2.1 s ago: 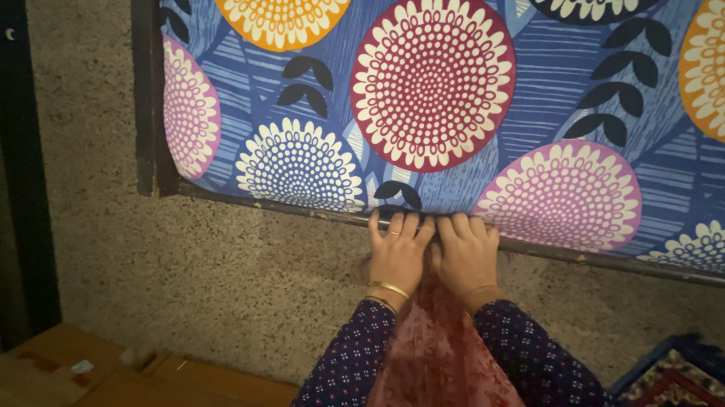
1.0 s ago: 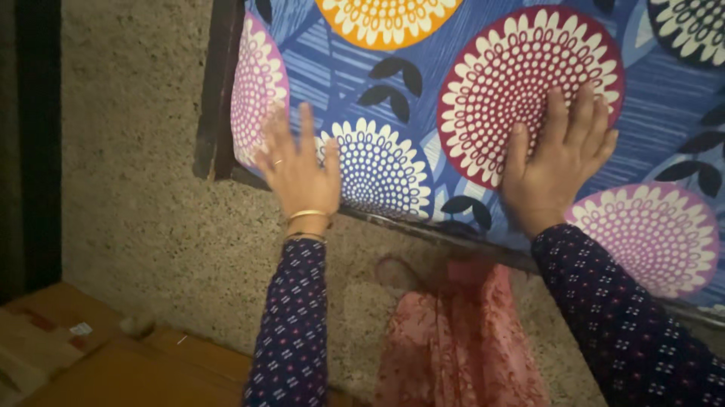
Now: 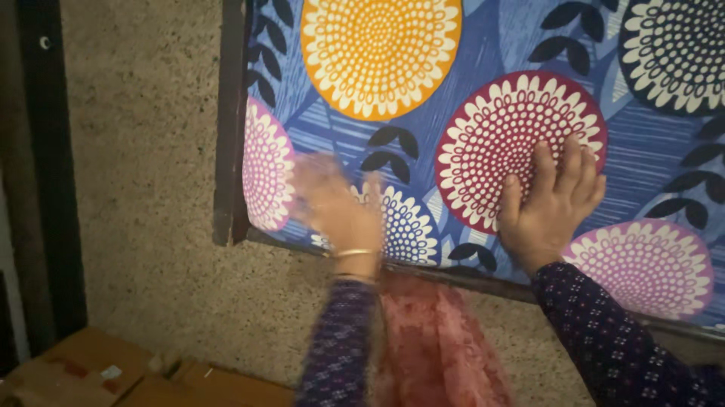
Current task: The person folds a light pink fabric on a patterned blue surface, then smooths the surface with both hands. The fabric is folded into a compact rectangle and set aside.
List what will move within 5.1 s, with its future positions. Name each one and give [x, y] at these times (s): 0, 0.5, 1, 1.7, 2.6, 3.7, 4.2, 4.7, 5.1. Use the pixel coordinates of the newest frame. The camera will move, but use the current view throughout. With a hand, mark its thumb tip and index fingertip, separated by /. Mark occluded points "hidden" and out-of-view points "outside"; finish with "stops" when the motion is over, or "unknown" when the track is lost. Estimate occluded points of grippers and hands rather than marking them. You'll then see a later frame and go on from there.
blue floral bedsheet: [498, 136] [498, 136] [498, 136] [498, 136] [472, 148] [466, 111] stops
left hand: [387, 177]/[338, 146] [448, 94]/[432, 37] [306, 147]/[282, 107] [296, 245]/[298, 224] [300, 253]/[302, 231] [304, 121]/[277, 80] [465, 131]/[492, 90] [371, 44]/outside [467, 116]/[507, 78]
right hand: [507, 178]/[539, 143] [509, 181]/[539, 147] [504, 179]/[537, 152] [323, 236]/[343, 206] [319, 258]/[325, 245] [338, 129]/[370, 106] [343, 139]/[375, 120] [339, 142]/[373, 119] [337, 143]/[371, 120]

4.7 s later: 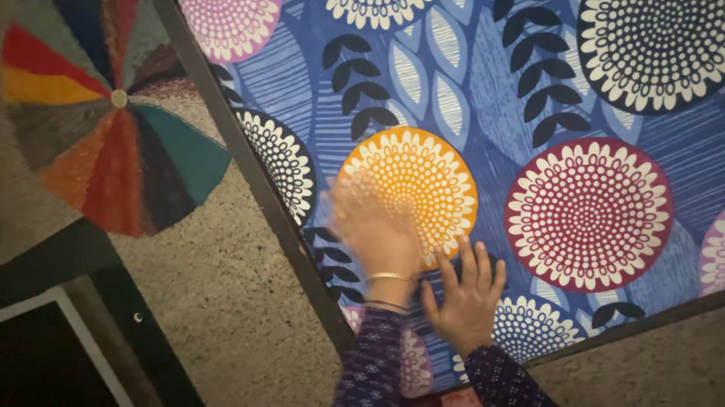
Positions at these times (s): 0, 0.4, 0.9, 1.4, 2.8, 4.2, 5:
blue floral bedsheet: [487, 158] [487, 158] [487, 158] [487, 158] [410, 156] [379, 116] [379, 116]
left hand: [407, 206]/[363, 179] [518, 201]/[528, 155] [403, 197]/[370, 152] [463, 147]/[470, 90] [334, 309]/[353, 288] [365, 194]/[381, 151] [402, 128]/[416, 84]
right hand: [429, 285]/[443, 250] [426, 285]/[440, 251] [425, 284]/[442, 250] [426, 285]/[441, 253] [328, 328]/[358, 313] [412, 191]/[442, 188] [405, 184]/[439, 185]

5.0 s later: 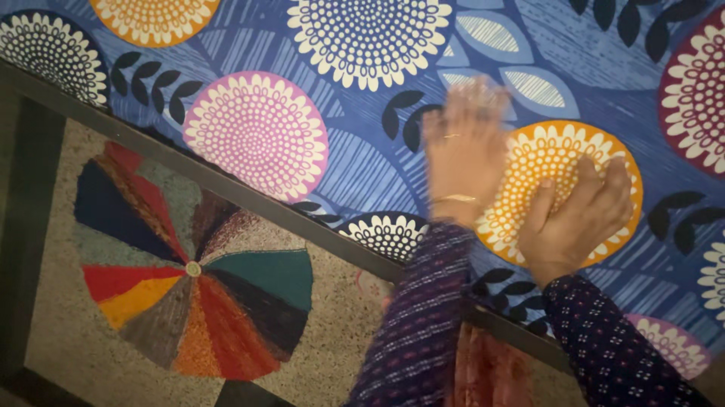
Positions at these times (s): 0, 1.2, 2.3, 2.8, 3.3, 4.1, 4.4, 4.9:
blue floral bedsheet: [408, 130] [408, 130] [408, 130] [408, 130] [408, 130] [396, 129] [387, 111] [297, 61]
left hand: [505, 137]/[492, 89] [336, 120]/[300, 84] [369, 216]/[346, 180] [451, 270]/[451, 225] [378, 266]/[385, 236] [388, 287]/[390, 248] [402, 232]/[399, 222] [309, 152]/[278, 125]
right hand: [546, 185]/[584, 163] [543, 184]/[582, 163] [542, 184]/[580, 165] [545, 188]/[582, 167] [448, 261]/[491, 236] [413, 295]/[428, 281] [409, 245]/[430, 247] [402, 107]/[435, 76]

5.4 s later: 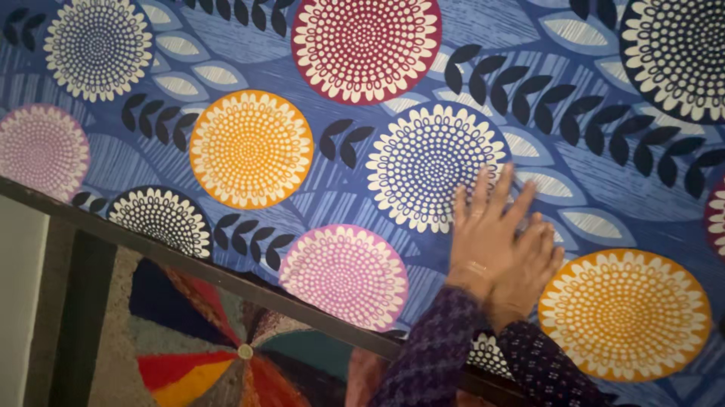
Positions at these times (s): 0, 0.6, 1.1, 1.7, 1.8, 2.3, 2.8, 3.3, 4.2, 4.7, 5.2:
blue floral bedsheet: [397, 164] [397, 164] [397, 164] [397, 164] [397, 164] [397, 164] [313, 155] [318, 150] stops
left hand: [514, 218]/[503, 181] [294, 245]/[254, 215] [461, 234]/[468, 186] [279, 242]/[242, 209] [311, 248]/[270, 209] [308, 328]/[318, 300] [302, 326]/[313, 302] [288, 196]/[277, 155] [293, 114]/[282, 68] [150, 154]/[106, 144] [247, 187]/[230, 151]
right hand: [487, 244]/[515, 217] [479, 245]/[506, 219] [478, 246]/[505, 226] [470, 247]/[499, 223] [455, 251]/[493, 228] [328, 332]/[347, 305] [331, 319]/[343, 315] [318, 175]/[334, 160] [308, 163]/[333, 147] [309, 164]/[335, 147] [315, 168]/[343, 155]

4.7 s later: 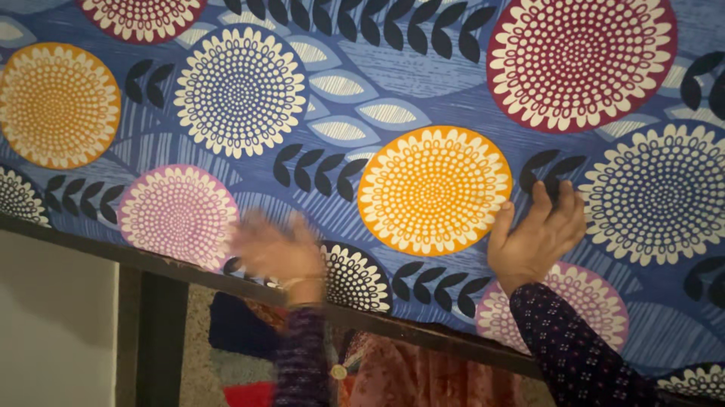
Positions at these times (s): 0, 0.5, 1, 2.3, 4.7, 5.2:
left hand: [303, 210]/[253, 204] [423, 235]/[396, 196] [374, 236]/[331, 212] [510, 122]/[513, 71] [234, 174]/[182, 162] [305, 227]/[293, 190]
right hand: [505, 205]/[538, 185] [508, 208]/[540, 191] [506, 205]/[538, 190] [504, 208]/[536, 188] [446, 204]/[478, 178] [344, 171]/[371, 139]

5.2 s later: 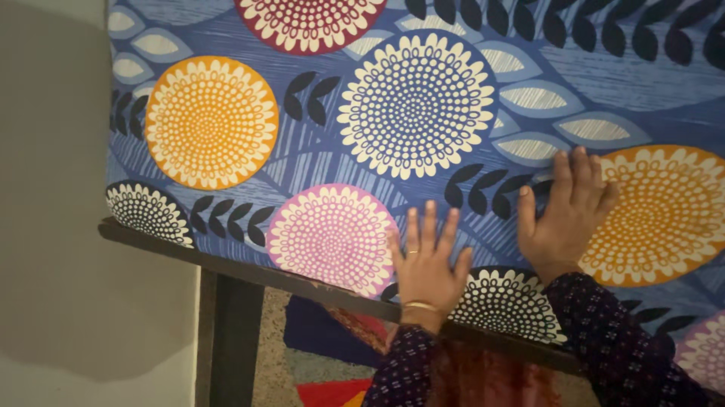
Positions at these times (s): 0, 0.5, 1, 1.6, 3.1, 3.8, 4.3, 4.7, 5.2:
blue floral bedsheet: [419, 158] [419, 158] [419, 158] [414, 175] [410, 174] [393, 161] stops
left hand: [469, 248]/[454, 208] [455, 253]/[429, 213] [445, 300]/[452, 275] [452, 327]/[449, 310] [449, 328]/[462, 305] [339, 274]/[323, 241] [399, 244]/[392, 204] [307, 272]/[274, 243] [370, 279]/[347, 233]
right hand: [524, 188]/[562, 154] [522, 184]/[562, 148] [470, 297]/[490, 265] [468, 330]/[468, 312] [466, 324]/[473, 318] [427, 270]/[456, 255] [429, 266]/[456, 254] [434, 268]/[459, 258] [428, 268]/[455, 257]

